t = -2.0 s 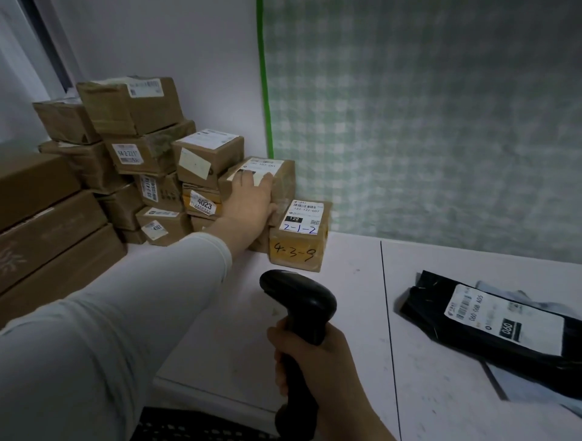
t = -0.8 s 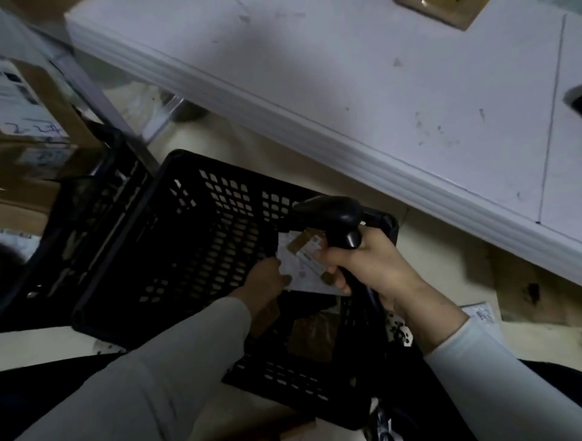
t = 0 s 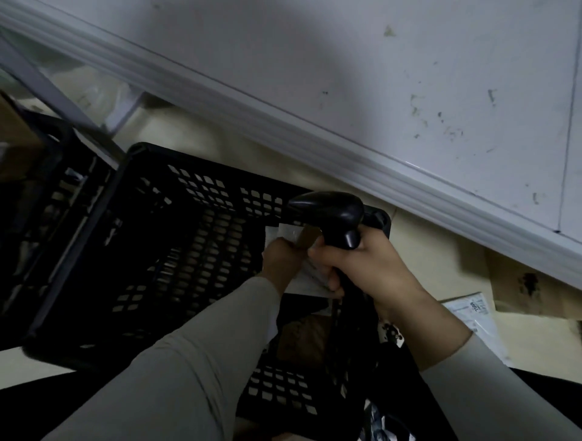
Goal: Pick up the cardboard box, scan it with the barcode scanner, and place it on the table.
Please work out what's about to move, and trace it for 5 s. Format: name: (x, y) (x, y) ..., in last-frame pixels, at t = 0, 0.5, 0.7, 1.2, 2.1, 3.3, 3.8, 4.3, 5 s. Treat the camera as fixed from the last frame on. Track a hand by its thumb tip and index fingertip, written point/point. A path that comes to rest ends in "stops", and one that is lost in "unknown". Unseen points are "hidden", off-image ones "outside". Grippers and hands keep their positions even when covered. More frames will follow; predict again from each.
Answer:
black handheld barcode scanner: (340, 235) (289, 295) (258, 351) (249, 394) (233, 412) hidden outside hidden (256, 282)
small flat cardboard box: (306, 242) (165, 274) (92, 293) (42, 271) (53, 252) hidden hidden hidden hidden
left hand: (303, 243)/(298, 256) (178, 260)/(178, 253) (134, 266)/(138, 256) (91, 257)/(96, 242) (90, 249)/(102, 239) unknown
right hand: (309, 251)/(316, 250) (244, 315)/(252, 312) (201, 380)/(219, 374) (183, 434)/(206, 415) outside unknown

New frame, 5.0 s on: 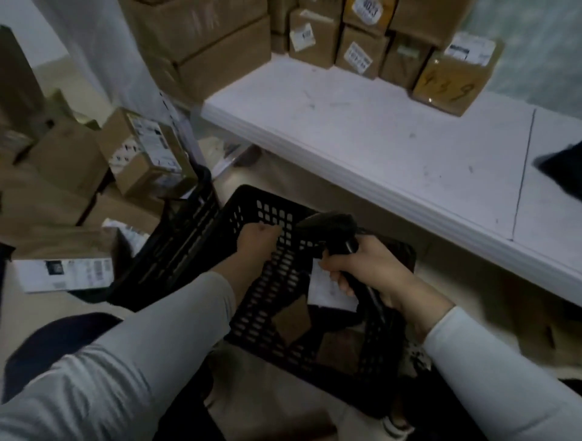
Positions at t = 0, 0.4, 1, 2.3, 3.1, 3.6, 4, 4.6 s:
black handheld barcode scanner: (338, 244) (334, 251) (336, 246) (417, 241) (412, 256) (420, 250) (487, 210) (528, 186)
small cardboard box with 4003 sticker: (292, 320) (292, 320) (293, 309) (312, 219) (283, 191) (289, 185) (341, 130) (414, 107)
left hand: (278, 229)/(278, 237) (293, 311)/(286, 306) (296, 312)/(290, 300) (304, 269)/(279, 192) (261, 217)/(248, 161) (266, 211)/(254, 153) (312, 183)/(294, 104) (390, 152)/(385, 70)
right hand: (320, 262)/(324, 262) (319, 265)/(324, 266) (319, 258)/(323, 260) (376, 239)/(380, 238) (364, 264)/(372, 267) (369, 258)/(381, 267) (431, 206)/(431, 206) (481, 177)/(482, 176)

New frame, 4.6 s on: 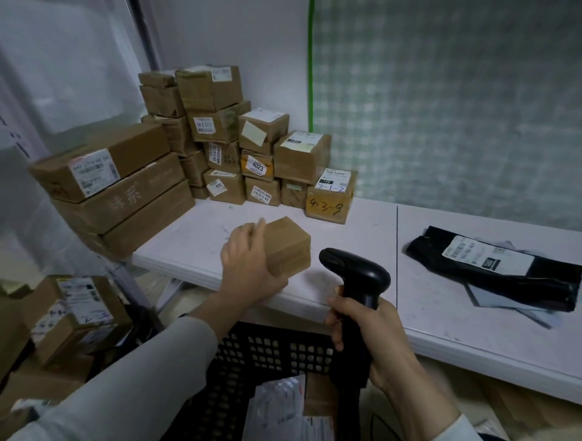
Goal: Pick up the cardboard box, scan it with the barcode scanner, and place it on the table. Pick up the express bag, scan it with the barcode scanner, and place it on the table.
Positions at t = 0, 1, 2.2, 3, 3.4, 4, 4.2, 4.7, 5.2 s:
black handheld barcode scanner: (358, 298) (398, 266) (393, 267) (319, 346) (310, 361) (307, 353) (297, 354) (267, 394) (268, 414)
small cardboard box with 4003 sticker: (282, 248) (337, 171) (338, 158) (339, 163) stops
white express bag: (276, 409) (276, 409) (276, 409) (276, 409) (275, 409) (267, 392) (250, 384) (192, 363) (178, 356)
left hand: (284, 276)/(263, 221) (338, 161)/(320, 173) (350, 171)/(362, 144) (252, 370)/(259, 355) (272, 429)/(271, 434) (275, 412)/(282, 417) (245, 400)/(244, 408) (154, 343)/(155, 345) (149, 311)/(153, 310)
right hand: (327, 298)/(330, 296) (368, 266)/(371, 263) (365, 275)/(366, 271) (299, 363)/(303, 360) (294, 382)/(297, 378) (290, 370)/(295, 367) (281, 375)/(286, 368) (250, 419)/(265, 419) outside/(260, 440)

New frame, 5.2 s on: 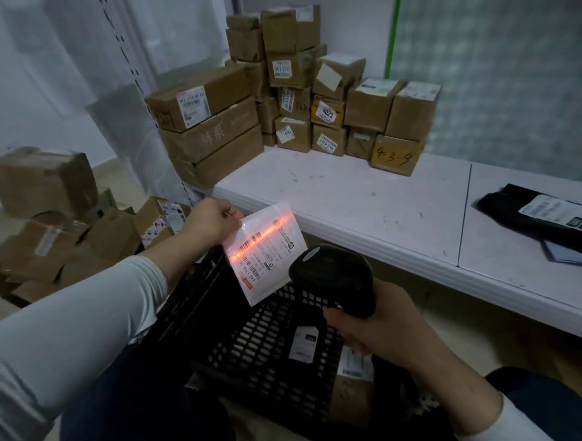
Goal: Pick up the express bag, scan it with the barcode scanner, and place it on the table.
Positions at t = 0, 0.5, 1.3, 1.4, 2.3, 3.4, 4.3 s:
black handheld barcode scanner: (344, 291) (357, 277) outside outside (332, 288) (326, 288) (326, 287)
white express bag: (265, 252) (273, 243) (560, 188) (547, 211) stops
black express bag with label 122: (304, 346) (304, 346) (304, 346) (304, 346) (303, 337) (289, 327) (243, 246)
left hand: (238, 221)/(242, 221) (245, 213)/(248, 213) (502, 189)/(501, 190) (491, 202)/(475, 207) (295, 340)/(292, 342) (278, 319)/(276, 320) (238, 215)/(244, 215)
right hand: (325, 307)/(337, 307) (332, 296)/(348, 295) (554, 240)/(565, 246) (534, 245)/(547, 250) (319, 301)/(324, 300) (315, 301)/(320, 300) (315, 299)/(313, 269)

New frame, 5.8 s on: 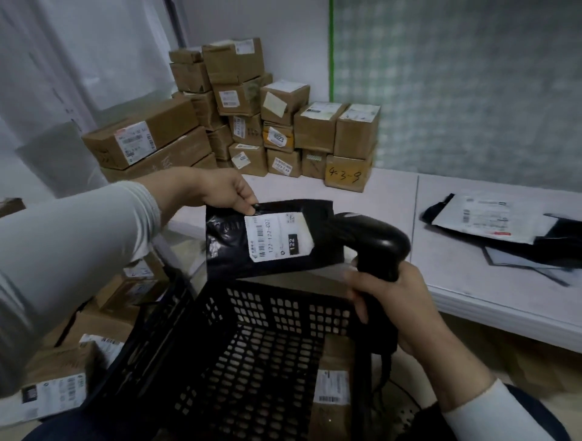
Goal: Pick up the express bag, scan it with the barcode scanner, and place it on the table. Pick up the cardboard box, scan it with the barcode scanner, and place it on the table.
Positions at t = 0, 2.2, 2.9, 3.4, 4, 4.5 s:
black handheld barcode scanner: (373, 264) (314, 303) (285, 281) (370, 243) (377, 234) (376, 219)
black express bag with label 122: (275, 237) hidden (466, 218) stops
long cardboard box marked 2-2-6: (332, 386) (312, 370) (226, 319) (278, 228) (291, 220) (305, 217)
left hand: (250, 215)/(257, 218) (329, 382)/(299, 359) (240, 303)/(190, 313) (300, 205)/(235, 209) (275, 207)/(280, 177) (284, 229)/(309, 177)
right hand: (344, 275)/(351, 277) (307, 320)/(312, 312) (273, 303)/(278, 294) (346, 254)/(352, 245) (354, 242)/(359, 232) (351, 226)/(357, 222)

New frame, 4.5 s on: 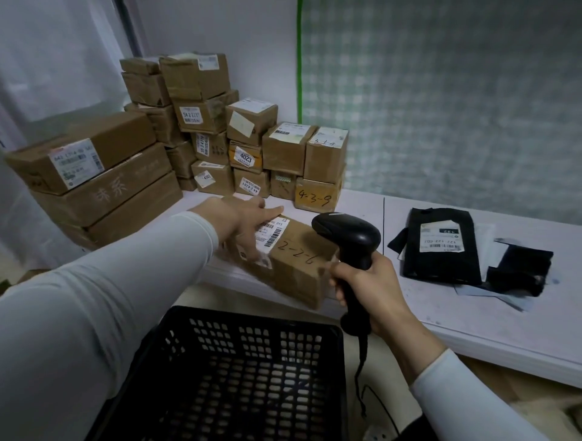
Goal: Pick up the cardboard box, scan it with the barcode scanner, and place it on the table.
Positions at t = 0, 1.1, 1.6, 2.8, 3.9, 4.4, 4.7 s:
black handheld barcode scanner: (353, 256) (292, 257) (312, 253) (180, 199) (186, 226) (161, 251) (178, 246)
long cardboard box marked 2-2-6: (277, 247) (236, 198) (249, 202) (35, 83) (48, 94) (26, 90) (30, 91)
left hand: (255, 262)/(281, 203) (196, 242)/(175, 171) (230, 247)/(194, 185) (42, 91)/outside (42, 115)/(3, 69) (47, 158)/outside (66, 137)/(25, 70)
right hand: (328, 263)/(334, 259) (260, 271)/(275, 261) (278, 263)/(292, 256) (157, 214)/(163, 203) (160, 241)/(170, 233) (139, 271)/(146, 260) (153, 264)/(162, 251)

